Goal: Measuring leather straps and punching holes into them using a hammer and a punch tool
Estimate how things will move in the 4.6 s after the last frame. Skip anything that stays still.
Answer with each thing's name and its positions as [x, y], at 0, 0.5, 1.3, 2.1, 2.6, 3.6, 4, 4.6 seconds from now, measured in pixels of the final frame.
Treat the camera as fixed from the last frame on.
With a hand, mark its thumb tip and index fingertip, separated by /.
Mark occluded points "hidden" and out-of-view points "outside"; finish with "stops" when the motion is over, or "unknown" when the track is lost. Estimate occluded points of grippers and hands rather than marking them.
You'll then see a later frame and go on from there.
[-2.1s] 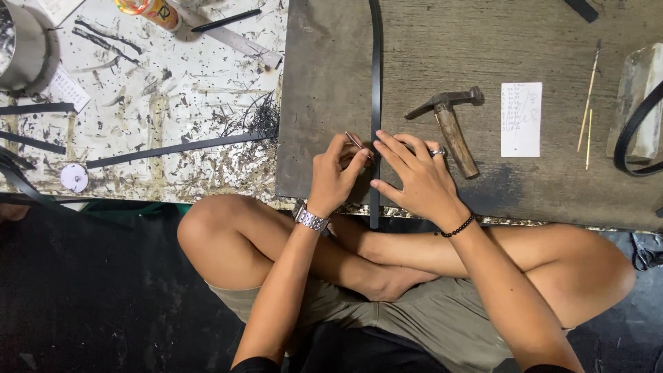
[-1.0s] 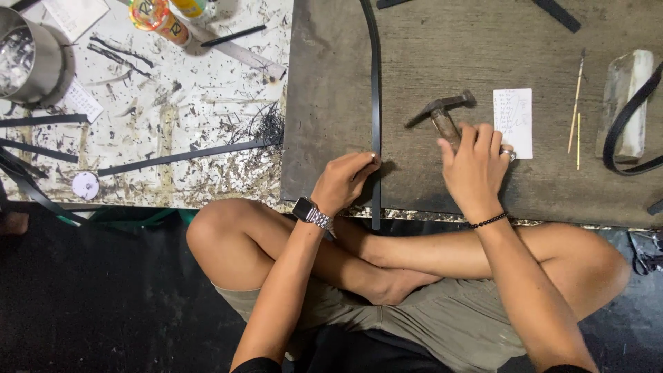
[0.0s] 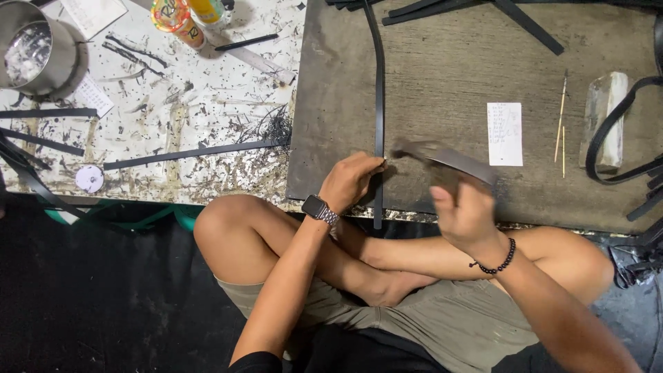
hammer with wooden handle: [452, 174] [436, 171] [449, 147] [449, 147] [449, 147] [430, 184] [455, 144] [453, 142]
small metal hole punch: [381, 163] [380, 168] [364, 155] [364, 155] [368, 157] [382, 163] [383, 164] [359, 150]
left hand: [373, 166]/[382, 165] [374, 167]/[382, 167] [364, 154]/[367, 160] [364, 156]/[364, 157] [366, 158]/[368, 159] [376, 166]/[381, 160] [381, 168]/[382, 164] [349, 142]/[356, 144]
right hand: [429, 186]/[437, 180] [431, 182]/[440, 179] [367, 192]/[375, 161] [367, 202]/[376, 161] [367, 202]/[377, 162] [458, 182]/[446, 174] [442, 157]/[462, 142] [373, 194]/[377, 158]

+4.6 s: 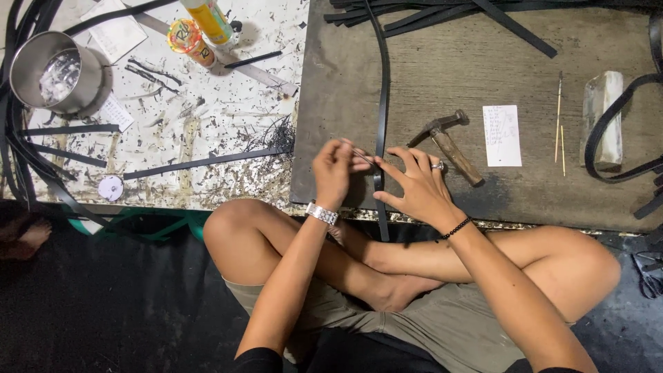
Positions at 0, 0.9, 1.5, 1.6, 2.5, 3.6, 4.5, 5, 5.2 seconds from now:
hammer with wooden handle: [448, 145] [448, 145] [448, 145] [448, 145] [432, 171] [431, 148] [431, 149] [423, 179] [443, 173]
small metal hole punch: [358, 153] [369, 161] [371, 162] [372, 164] [380, 172] [366, 156] [379, 166] stops
long black leather strap: [383, 116] [376, 127] stops
left hand: [349, 147]/[356, 148] [369, 161]/[370, 162] [372, 166]/[371, 166] [374, 170]/[373, 169] [373, 176]/[380, 170] [366, 157]/[368, 158] [372, 169]/[378, 162] stops
right hand: [374, 194]/[375, 160] [377, 199]/[379, 169] [378, 198]/[383, 172] [382, 193]/[384, 165] [430, 195]/[437, 199] [378, 199]/[379, 168] [431, 157]/[446, 151] [413, 196]/[431, 200] [426, 181]/[442, 180]

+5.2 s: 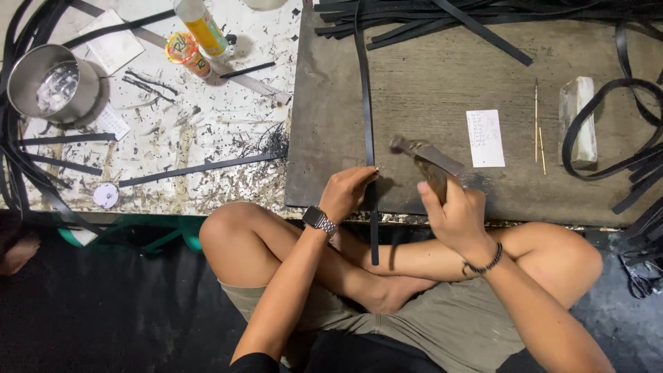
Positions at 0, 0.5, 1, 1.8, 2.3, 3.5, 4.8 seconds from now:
hammer with wooden handle: [435, 174] [431, 144] [431, 144] [431, 144] [439, 161] [439, 140] [439, 140]
small metal hole punch: [375, 171] [369, 162] [360, 159] [369, 163] [373, 166] [355, 158] [359, 160]
left hand: [367, 175]/[375, 167] [367, 164]/[369, 164] [358, 159]/[361, 160] [368, 166]/[368, 163] [366, 170]/[373, 165] [345, 153]/[350, 154] [360, 163]/[362, 166]
right hand: [420, 182]/[434, 181] [372, 194]/[379, 168] [368, 204]/[372, 167] [391, 179]/[403, 153] [439, 189]/[436, 202] [370, 198]/[369, 167] [372, 194]/[372, 170]

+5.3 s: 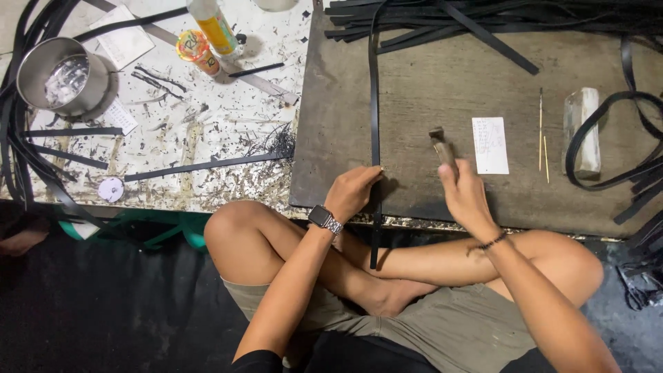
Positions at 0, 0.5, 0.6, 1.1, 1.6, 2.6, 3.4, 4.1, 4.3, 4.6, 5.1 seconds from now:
hammer with wooden handle: [444, 154] [418, 178] [435, 167] [447, 151] [447, 151] [447, 151] [427, 180] [437, 143] stops
small metal hole punch: [380, 171] [377, 169] [377, 168] [376, 173] [360, 161] [377, 167] [383, 169] [373, 163] [364, 157] [366, 155] [373, 158]
left hand: [372, 175]/[379, 169] [370, 175]/[376, 171] [369, 175]/[376, 171] [375, 174]/[375, 172] [350, 151]/[355, 161] [373, 169]/[377, 169] [374, 172]/[383, 171] [362, 157]/[366, 162] [356, 151]/[362, 157] [367, 155]/[371, 163] [370, 160]/[375, 165]
right hand: [441, 169]/[449, 173] [414, 198]/[428, 195] [431, 185]/[442, 190] [381, 192]/[375, 163] [373, 200]/[375, 168] [393, 189]/[400, 164] [418, 201]/[436, 198] [374, 193]/[378, 163] [372, 196]/[377, 162] [372, 198]/[379, 163] [372, 199]/[381, 168]

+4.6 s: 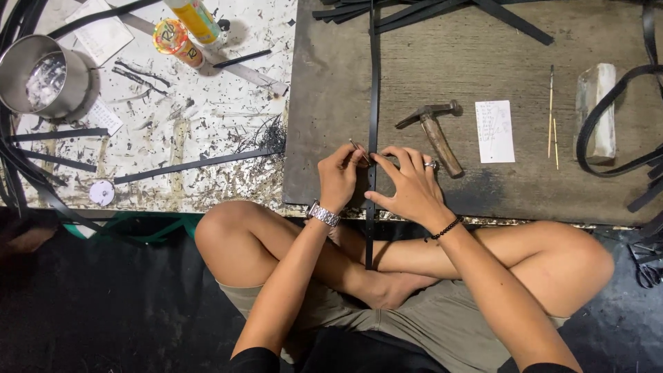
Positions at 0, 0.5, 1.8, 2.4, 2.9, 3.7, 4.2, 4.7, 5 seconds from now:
hammer with wooden handle: [434, 133] [434, 133] [435, 133] [437, 137] [426, 161] [436, 133] stops
small metal hole punch: [358, 149] [366, 153] [362, 151] [375, 158] [373, 160] [359, 148] [357, 146] [360, 146] [366, 149]
left hand: [359, 149]/[364, 158] [363, 154]/[369, 160] [357, 151]/[366, 155] [371, 163]/[374, 156] [370, 163]/[372, 157] [348, 138]/[354, 143] [359, 147]/[362, 150] [363, 151]/[365, 151] [364, 154]/[371, 154]
right hand: [368, 193]/[373, 156] [367, 195]/[376, 161] [434, 157]/[447, 143] [452, 149]/[445, 173] [426, 179]/[440, 182] [368, 177]/[371, 152] [366, 189]/[372, 156] [366, 189]/[375, 156] [416, 151]/[430, 133]

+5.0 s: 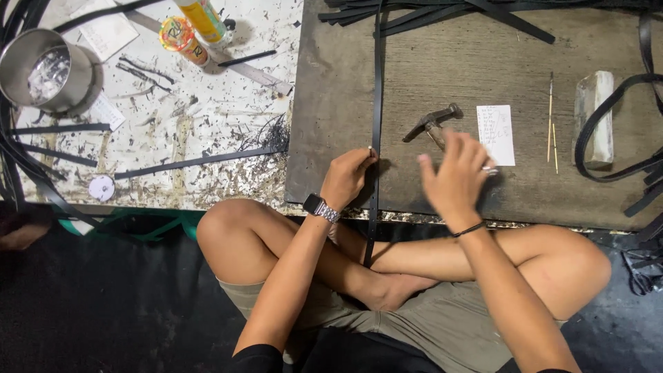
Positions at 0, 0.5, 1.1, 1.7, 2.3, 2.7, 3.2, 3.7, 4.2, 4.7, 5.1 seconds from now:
hammer with wooden handle: [439, 136] [511, 167] [449, 138] [444, 136] [444, 136] [444, 136] [451, 137] [431, 145] [408, 171] [490, 162] [433, 145]
small metal hole punch: [372, 152] [377, 156] [376, 157] [355, 140] [357, 143] [363, 143] [374, 150] [371, 142] [370, 145] [378, 148] [375, 151]
left hand: [369, 157]/[377, 157] [365, 161]/[377, 157] [370, 163]/[376, 156] [350, 136]/[355, 137] [356, 139]/[360, 143] [363, 146]/[363, 149] [363, 155]/[375, 150] [362, 151]/[373, 149] [364, 151]/[372, 143] [366, 155]/[376, 147] [372, 157]/[375, 150]
right hand: [420, 156]/[435, 138] [471, 181]/[468, 173] [443, 152]/[462, 136] [367, 187]/[373, 149] [365, 192]/[374, 151] [366, 190]/[376, 151] [451, 152]/[465, 151] [431, 159]/[434, 168] [412, 181]/[428, 186] [452, 180]/[444, 187] [429, 158]/[443, 157]

